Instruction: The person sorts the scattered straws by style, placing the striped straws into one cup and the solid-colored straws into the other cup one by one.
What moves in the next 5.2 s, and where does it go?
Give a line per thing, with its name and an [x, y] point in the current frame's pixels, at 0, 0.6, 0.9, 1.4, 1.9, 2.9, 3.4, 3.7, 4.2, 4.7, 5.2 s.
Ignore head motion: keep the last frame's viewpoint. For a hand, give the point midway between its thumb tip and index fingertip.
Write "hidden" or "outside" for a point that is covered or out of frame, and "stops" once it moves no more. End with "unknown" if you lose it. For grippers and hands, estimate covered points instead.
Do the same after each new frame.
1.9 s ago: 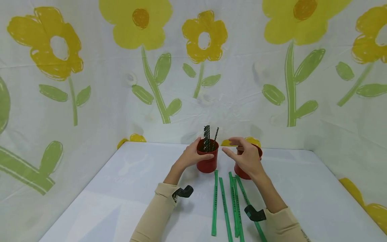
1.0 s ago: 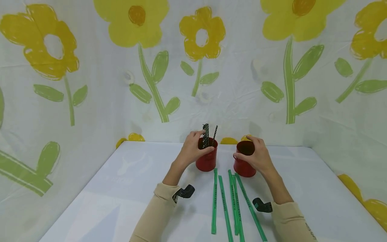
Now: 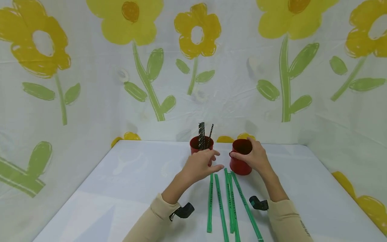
green wrapped straw: [210, 201] [210, 201] [210, 199] [206, 200] [205, 200] [206, 199] [213, 194] [213, 193] [215, 189] [217, 182] [220, 164]
left hand: [221, 162] [214, 185] [212, 188] [211, 187] [211, 186] [212, 187] [216, 182] [216, 180] [218, 180] [217, 172] [220, 157]

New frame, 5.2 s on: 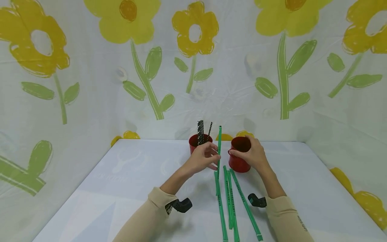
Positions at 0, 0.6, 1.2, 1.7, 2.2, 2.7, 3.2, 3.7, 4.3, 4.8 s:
green wrapped straw: [218, 161] [230, 130] [240, 118] [243, 123] [244, 126] [239, 133] stops
left hand: [219, 155] [230, 129] [239, 117] [242, 121] [243, 123] [242, 125] [231, 140] [222, 164] [221, 184] [220, 190]

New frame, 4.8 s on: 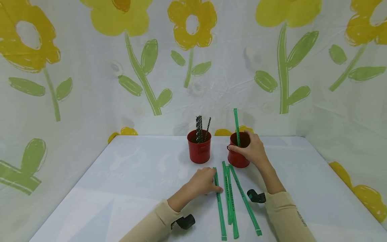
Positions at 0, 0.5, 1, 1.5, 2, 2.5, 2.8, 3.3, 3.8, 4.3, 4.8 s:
green wrapped straw: [220, 203] [219, 203] [213, 203] [211, 203] [210, 203] [210, 199] [211, 191] [213, 184] [216, 175] [217, 173] [217, 167]
left hand: [219, 187] [218, 188] [218, 186] [218, 184] [218, 184] [218, 182] [218, 175] [218, 168] [217, 158] [217, 156] [216, 154]

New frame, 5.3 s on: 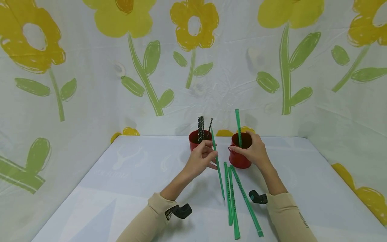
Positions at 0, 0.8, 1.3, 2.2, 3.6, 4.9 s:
green wrapped straw: [218, 165] [224, 144] [226, 129] [233, 117] [236, 125] [242, 130]
left hand: [216, 149] [222, 133] [224, 121] [232, 110] [235, 119] [228, 132]

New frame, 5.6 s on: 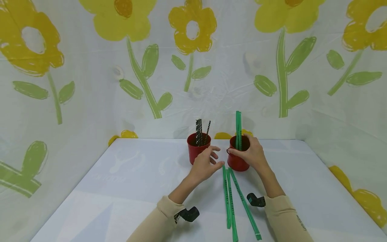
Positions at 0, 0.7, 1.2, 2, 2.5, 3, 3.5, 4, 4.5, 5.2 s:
green wrapped straw: [226, 196] [226, 196] [226, 196] [227, 197] [226, 196] [222, 196] [219, 195] [212, 191] [211, 191] [213, 183]
left hand: [221, 156] [225, 168] [225, 171] [228, 181] [226, 182] [222, 185] [220, 184] [217, 182] [217, 181] [218, 176]

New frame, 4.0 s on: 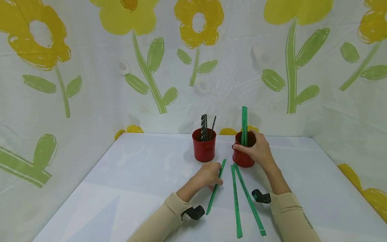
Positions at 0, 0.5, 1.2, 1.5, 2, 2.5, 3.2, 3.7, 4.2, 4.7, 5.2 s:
green wrapped straw: [216, 187] [215, 187] [218, 179] [219, 177] [222, 174] [222, 172] [222, 169] [223, 166] [222, 161] [222, 160] [223, 157]
left hand: [221, 178] [221, 177] [222, 172] [223, 169] [225, 165] [225, 163] [224, 160] [223, 156] stops

